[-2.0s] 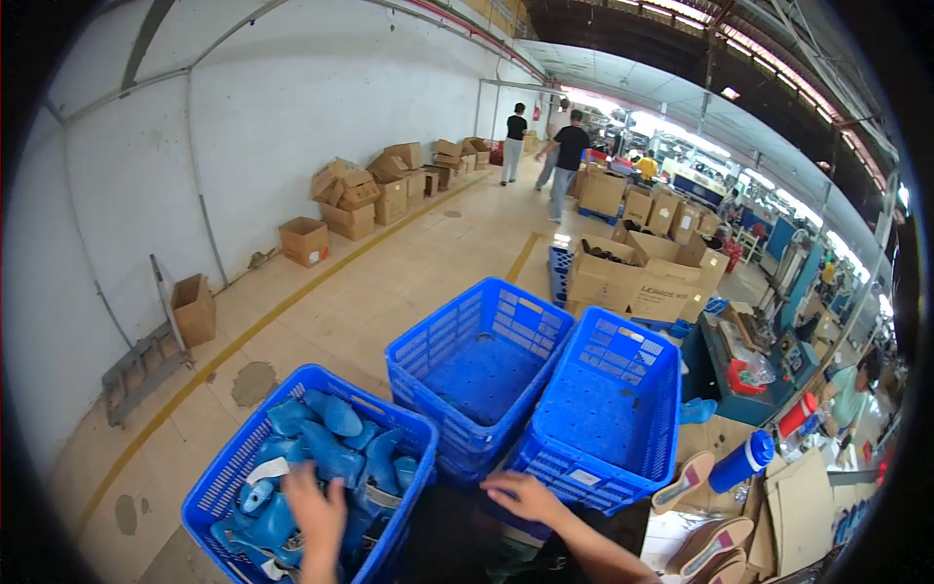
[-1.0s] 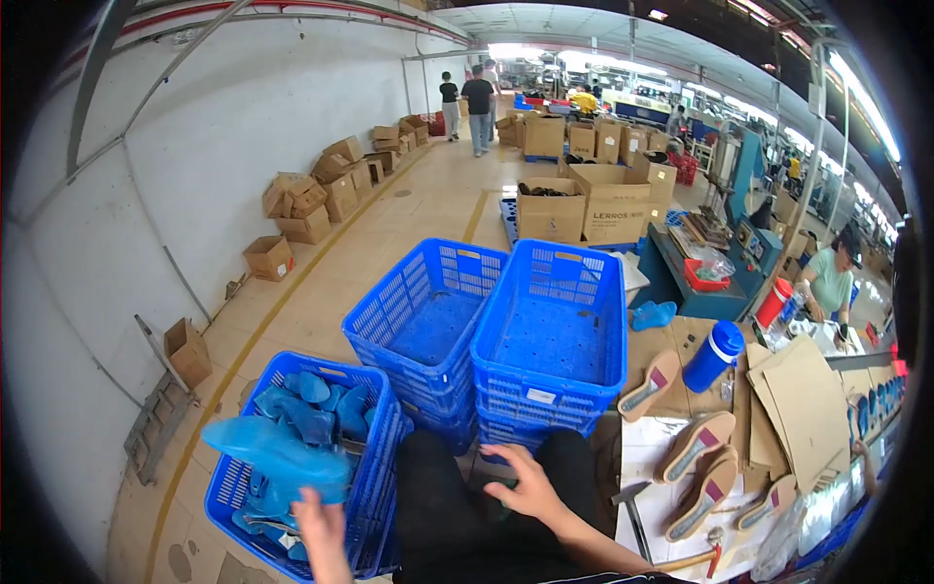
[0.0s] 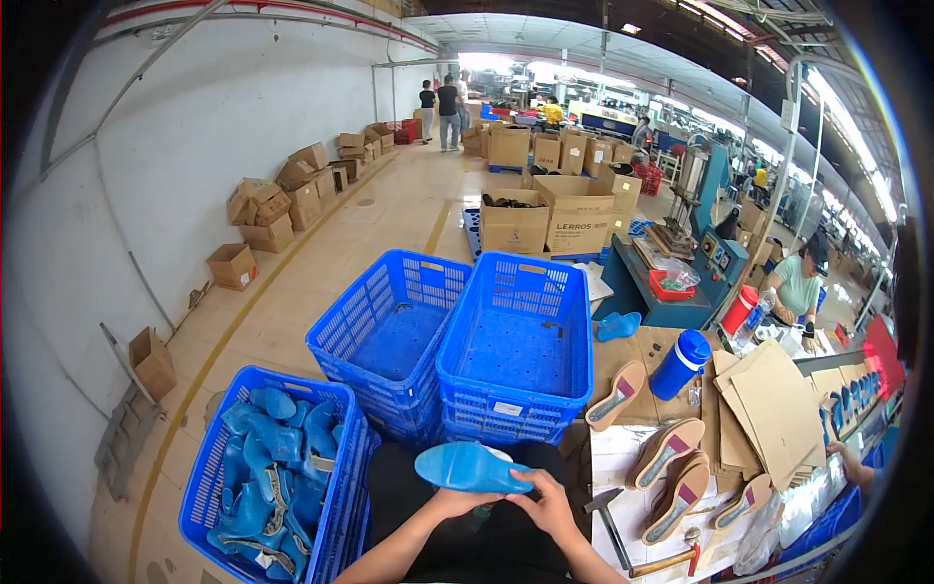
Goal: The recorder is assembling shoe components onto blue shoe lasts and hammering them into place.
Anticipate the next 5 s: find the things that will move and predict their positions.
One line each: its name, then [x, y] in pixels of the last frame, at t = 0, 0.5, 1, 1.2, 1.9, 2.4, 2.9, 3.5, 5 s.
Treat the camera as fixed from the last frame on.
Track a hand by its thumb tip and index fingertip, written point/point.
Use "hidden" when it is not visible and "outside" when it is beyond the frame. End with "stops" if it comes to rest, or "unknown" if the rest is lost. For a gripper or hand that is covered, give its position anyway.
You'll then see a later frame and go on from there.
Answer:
blue shoe last with white tag: [473, 469] [460, 474] [464, 469] [464, 465] [448, 463] [462, 484] [471, 479] stops
tan insole with purple patch and metal shank: [667, 451] [667, 451] [667, 451] [680, 450] [453, 491] [460, 479] [468, 475] stops
tan insole with purple patch and metal shank: [616, 394] [616, 394] [616, 394] [616, 394] [616, 394] [616, 394] [616, 394] [615, 395] [642, 371]
left hand: [503, 495]/[499, 465] [420, 468]/[427, 444] [423, 464]/[415, 438] [429, 462]/[423, 437] [413, 471]/[418, 456] [407, 461]/[411, 464] [437, 509]/[456, 479] stops
right hand: [508, 498]/[512, 473] [530, 489]/[527, 468] [643, 460]/[671, 444] [660, 460]/[678, 448] [484, 484]/[490, 470] [497, 497]/[503, 467] [543, 453]/[546, 435] [600, 405]/[596, 410] [634, 387]/[641, 392]

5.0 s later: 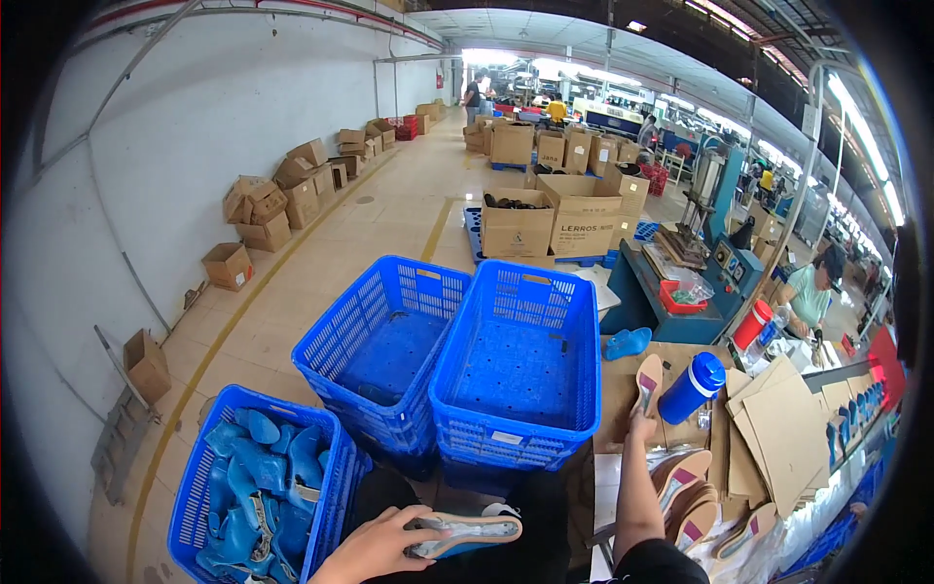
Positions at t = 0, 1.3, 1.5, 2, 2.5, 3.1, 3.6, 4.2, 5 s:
left hand: [426, 566]/[442, 536] [419, 567]/[448, 540] [418, 567]/[450, 541] [418, 569]/[449, 542] [414, 567]/[448, 543] [414, 566]/[446, 541] [436, 565]/[448, 539] [441, 560]/[440, 535] [442, 559]/[468, 529]
right hand: [638, 405]/[645, 409] [520, 527]/[505, 509] [518, 528]/[504, 511] [516, 529]/[502, 512] [523, 527]/[505, 504] [498, 552]/[494, 513] [497, 553]/[494, 515] [528, 526]/[522, 505] [595, 555]/[594, 555]

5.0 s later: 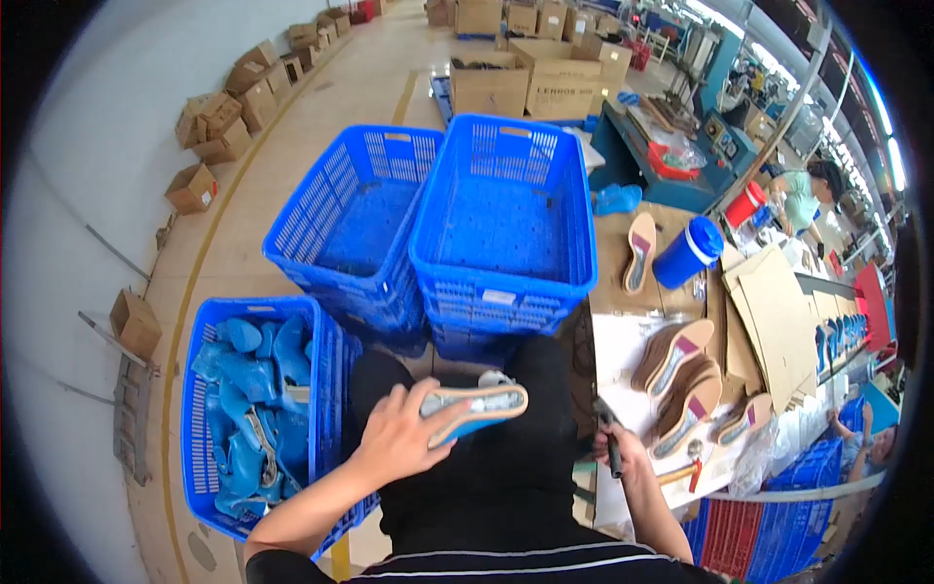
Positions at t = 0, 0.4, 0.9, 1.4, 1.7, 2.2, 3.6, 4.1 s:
blue shoe last with white tag: [467, 419] [464, 418] [466, 421] [469, 420] [470, 420] [464, 423] [419, 381] [399, 372]
tan insole with purple patch and metal shank: [468, 406] [465, 403] [466, 407] [468, 406] [469, 407] [462, 407] [353, 302] [347, 309]
black hammer: [610, 435] [576, 412] [553, 401] [553, 408] [701, 435] [595, 413] [613, 417] [613, 417]
left hand: [444, 442]/[469, 403] [445, 442]/[464, 403] [446, 442]/[466, 400] [447, 445]/[469, 403] [448, 445]/[466, 401] [434, 442]/[416, 384] [354, 327]/[368, 301] [344, 335]/[366, 298]
right hand: [598, 430]/[597, 430] [564, 438]/[569, 430] [560, 423]/[569, 416] [562, 438]/[570, 431] [661, 449]/[640, 429] [580, 412]/[586, 426] [496, 397]/[468, 422] [431, 459]/[435, 364]

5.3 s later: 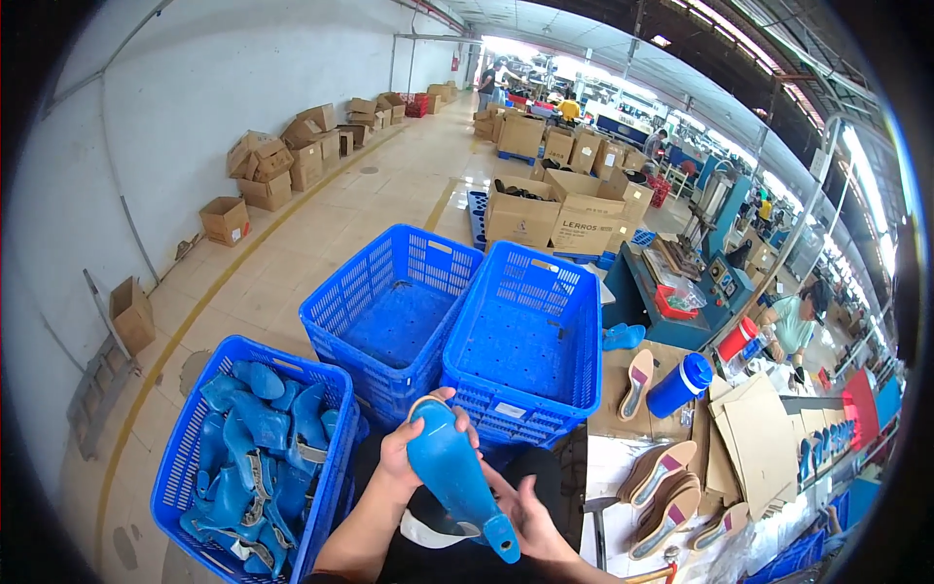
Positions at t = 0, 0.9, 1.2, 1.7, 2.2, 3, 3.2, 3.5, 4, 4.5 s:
blue shoe last with white tag: [457, 476] [500, 467] [476, 473] [469, 496] [464, 491] [448, 477] [459, 477] [451, 478] [460, 477] [466, 477]
tan insole with purple patch and metal shank: [428, 401] [502, 438] [470, 454] [472, 481] [475, 477] [628, 445] [635, 456] stops
tan insole with purple patch and metal shank: [663, 472] [663, 472] [663, 472] [663, 472] [663, 472] [663, 472] [663, 472] [663, 472] [669, 470] [514, 454]
left hand: [416, 418]/[454, 390] [466, 415]/[486, 395] [446, 454]/[444, 426] [446, 516]/[429, 456] [456, 491]/[442, 455] [419, 488]/[407, 458] [415, 480]/[418, 459] [398, 470]/[413, 455] [409, 465]/[420, 454] [404, 466]/[414, 446]
right hand: [529, 485]/[474, 471] [505, 492]/[533, 441] [488, 497]/[508, 449] [483, 509]/[496, 468] [482, 492]/[493, 469] [615, 458]/[611, 453] [604, 474]/[619, 471] [621, 489]/[648, 486] [646, 490]/[668, 491] [541, 487]/[547, 460]

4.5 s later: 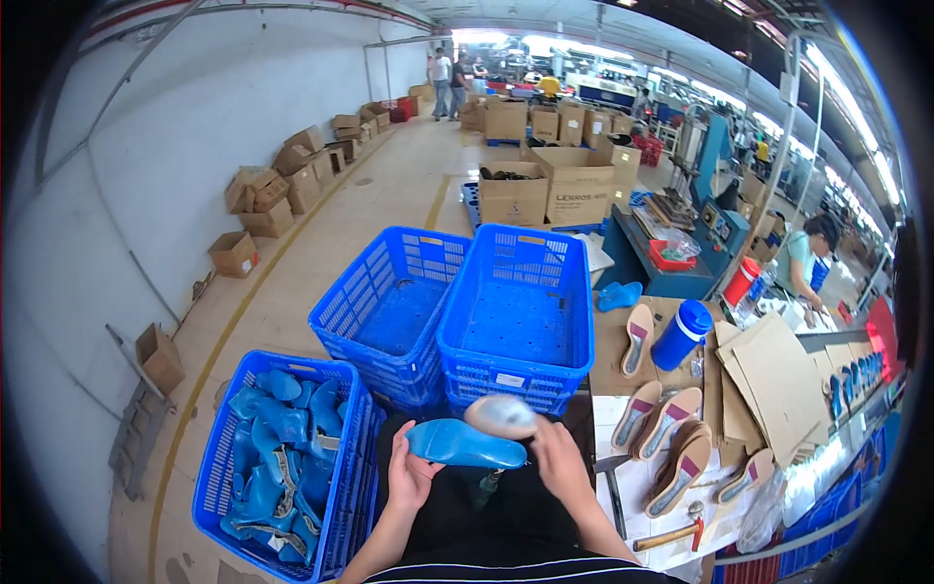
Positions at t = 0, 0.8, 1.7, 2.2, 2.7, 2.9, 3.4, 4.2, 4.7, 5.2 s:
blue shoe last with white tag: [464, 445] [463, 469] [471, 469] stops
tan insole with purple patch and metal shank: [504, 418] [459, 456] [471, 455] stops
left hand: [405, 439]/[414, 422] [439, 461]/[441, 427] [442, 488]/[454, 455] [441, 488]/[454, 456] [442, 487]/[458, 458] [441, 489]/[456, 459] [433, 488]/[455, 461] stops
right hand: [534, 448]/[536, 420] [489, 477]/[500, 442] [515, 472]/[513, 443] [528, 457]/[516, 439] [527, 460]/[513, 449] [527, 459]/[512, 450] [533, 451]/[517, 434] [527, 457]/[516, 437] [510, 477]/[505, 439] [529, 456]/[516, 445]

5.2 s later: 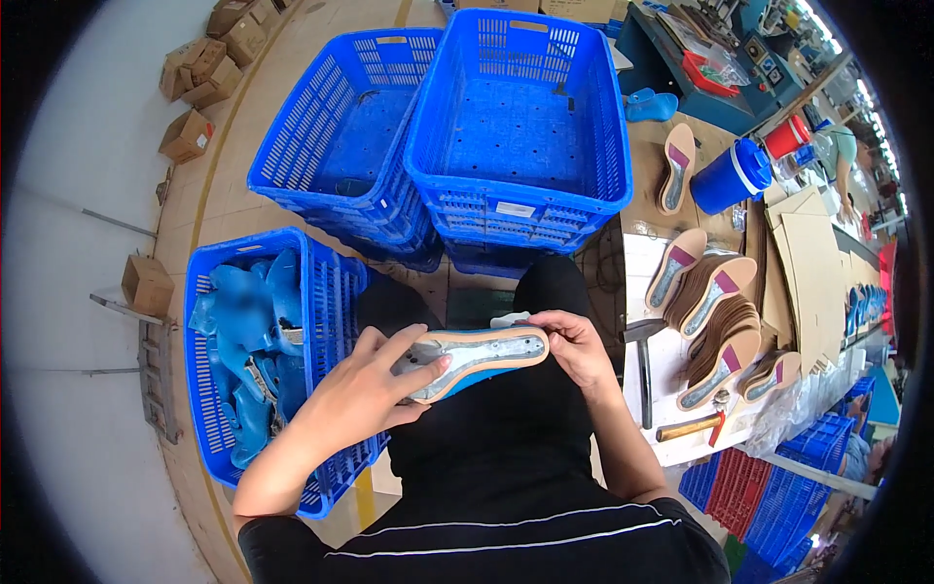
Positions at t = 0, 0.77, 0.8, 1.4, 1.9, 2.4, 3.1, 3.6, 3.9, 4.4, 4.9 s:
blue shoe last with white tag: [470, 369] [474, 372] [477, 370] [477, 368] [481, 369] [479, 369] [477, 365] [472, 367] [471, 359] [458, 361] [493, 358]
tan insole with purple patch and metal shank: [470, 353] [475, 355] [478, 353] [478, 351] [480, 352] [478, 353] [478, 351] [472, 349] [471, 344] [462, 330] [615, 292]
black hammer: [644, 361] [642, 345] [644, 347] [634, 355] [556, 365] [552, 358] [641, 347] [670, 374] [572, 334] [547, 344] [679, 350]
left hand: [417, 409]/[446, 370] [437, 418]/[447, 376] [443, 418]/[448, 375] [462, 403]/[468, 361] [443, 383]/[481, 363] [443, 381]/[482, 362] [441, 379]/[481, 364] [432, 367]/[456, 327] [454, 393]/[410, 305] [423, 343]/[405, 315] [492, 371]/[479, 326]
right hand: [548, 341]/[529, 317] [631, 361]/[652, 353] [633, 361]/[652, 354] [622, 359]/[623, 357] [556, 388]/[566, 366] [557, 381]/[573, 375] [622, 378]/[635, 368] [635, 396]/[642, 363] [532, 377]/[551, 322] [523, 355]/[539, 333] [655, 331]/[661, 341]

